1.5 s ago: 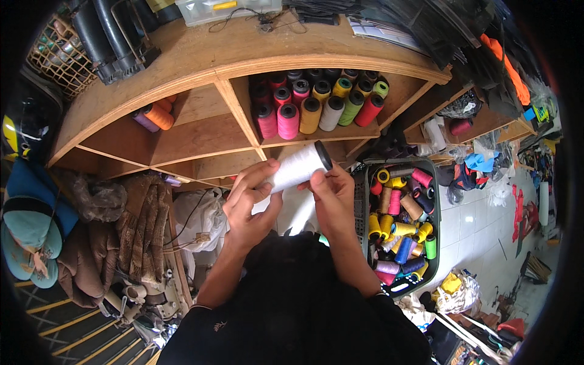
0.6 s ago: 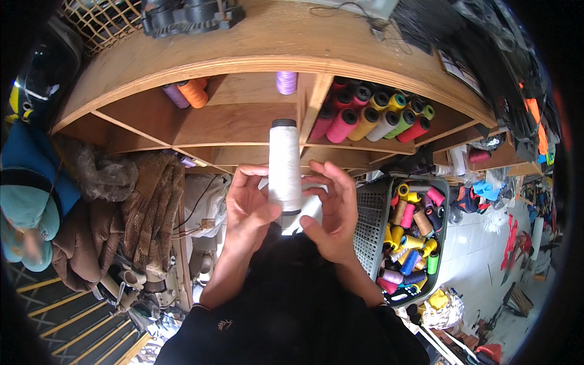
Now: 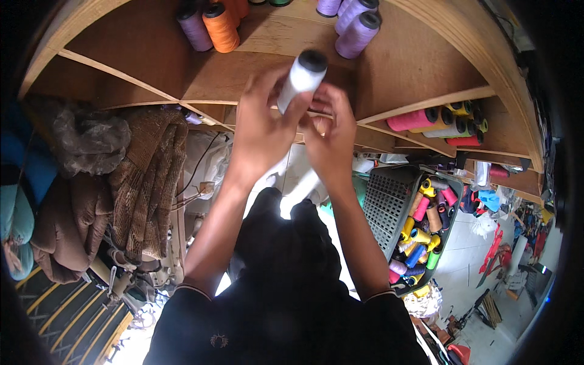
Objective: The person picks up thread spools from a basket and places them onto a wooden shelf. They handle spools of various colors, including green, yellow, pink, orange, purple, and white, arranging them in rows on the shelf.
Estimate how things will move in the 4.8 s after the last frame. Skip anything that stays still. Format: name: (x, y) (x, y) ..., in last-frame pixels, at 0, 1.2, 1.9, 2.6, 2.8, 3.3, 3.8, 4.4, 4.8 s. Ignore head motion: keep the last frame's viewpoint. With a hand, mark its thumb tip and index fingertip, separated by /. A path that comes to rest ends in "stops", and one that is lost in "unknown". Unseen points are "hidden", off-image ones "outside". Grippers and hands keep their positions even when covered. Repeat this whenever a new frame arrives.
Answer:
white thread spool: (301, 82) hidden hidden hidden outside outside hidden hidden hidden
left hand: (306, 96)/(295, 72) (311, 3)/(309, 1) outside/(304, 2) outside/(299, 1) (279, 9)/(299, 16) (348, 235)/(355, 191) (232, 191)/(230, 188) (267, 212)/(263, 210) (265, 213)/(263, 217)
right hand: (296, 113)/(313, 88) (297, 12)/(310, 2) (292, 13)/(307, 4) (293, 14)/(308, 5) (293, 29)/(293, 15) (353, 195)/(326, 176) (380, 240)/(384, 237) (392, 225)/(401, 230) (393, 234)/(397, 236)

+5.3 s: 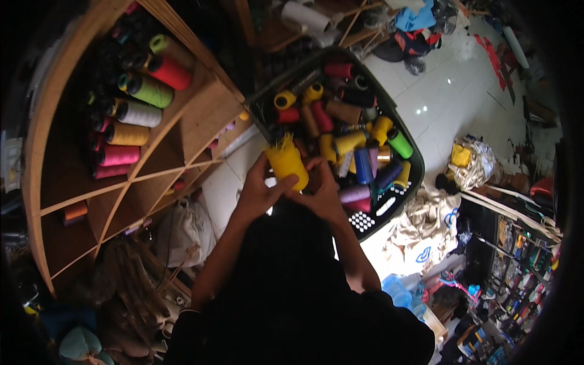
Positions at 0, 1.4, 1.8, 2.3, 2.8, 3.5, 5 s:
yellow thread spool: (287, 164) (246, 177) (246, 172) (246, 169) (318, 165) (374, 127) (371, 130)
left hand: (293, 180)/(282, 152) (261, 183)/(237, 166) (261, 181)/(234, 168) (260, 172)/(240, 161) (253, 187)/(257, 185) (220, 252)/(222, 257) (217, 207)/(218, 205)
right hand: (290, 193)/(306, 169) (265, 183)/(257, 168) (266, 189)/(267, 180) (260, 203)/(272, 162) (312, 177)/(328, 159) (365, 135)/(384, 130) (351, 155)/(354, 147)

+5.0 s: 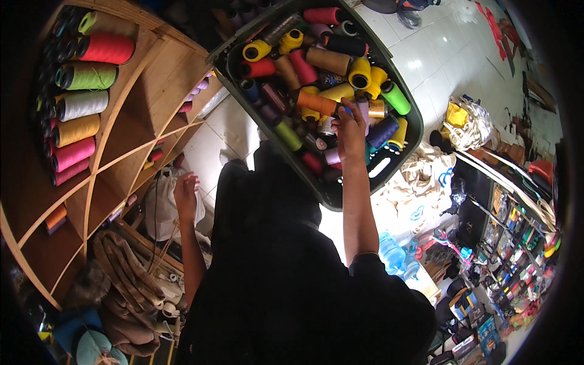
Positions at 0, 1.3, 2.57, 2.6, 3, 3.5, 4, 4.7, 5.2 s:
orange thread spool: (317, 103) (274, 66) hidden hidden hidden hidden hidden hidden hidden
light purple thread spool: hidden hidden (90, 255) (89, 257) (85, 260) (77, 252) (50, 236) (64, 240) (35, 208)
light purple thread spool: hidden hidden (44, 149) (44, 149) (44, 149) (44, 149) (44, 149) (43, 157) (105, 247)
left hand: (193, 178)/(194, 176) (209, 210)/(211, 210) (116, 238)/(105, 214) (115, 239)/(104, 217) (121, 243)/(99, 229) (105, 233)/(87, 228) (59, 191)/(54, 186) (49, 153)/(47, 157) (111, 244)/(103, 244)
right hand: (339, 109)/(342, 100) (269, 100)/(268, 97) (133, 243)/(115, 208) (130, 245)/(109, 210) (104, 251)/(93, 226) (99, 241)/(86, 222) (66, 210)/(61, 192) (80, 228)/(74, 208) (51, 176)/(39, 163)

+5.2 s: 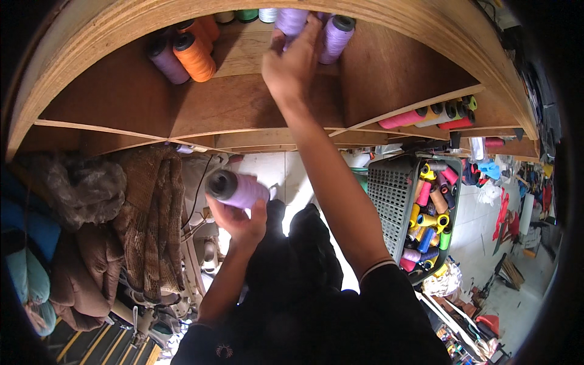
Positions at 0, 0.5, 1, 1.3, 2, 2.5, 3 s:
light purple thread spool: (292, 20) (289, 13) (287, 8) (289, 16) (289, 16) hidden hidden
light purple thread spool: (238, 190) (236, 218) (230, 216) (227, 214) (233, 192) (297, 23) (299, 18)
left hand: (262, 197)/(227, 179) (245, 228)/(231, 222) (239, 227)/(227, 220) (237, 224)/(224, 219) (248, 209)/(225, 185) (303, 33)/(286, 14) (304, 30)/(289, 13)
right hand: (276, 37)/(309, 15) (254, 10)/outside (267, 13)/(300, 2) (262, 32)/(291, 15) (284, 67)/(297, 52) (323, 179)/(334, 171) (316, 192)/(321, 188)

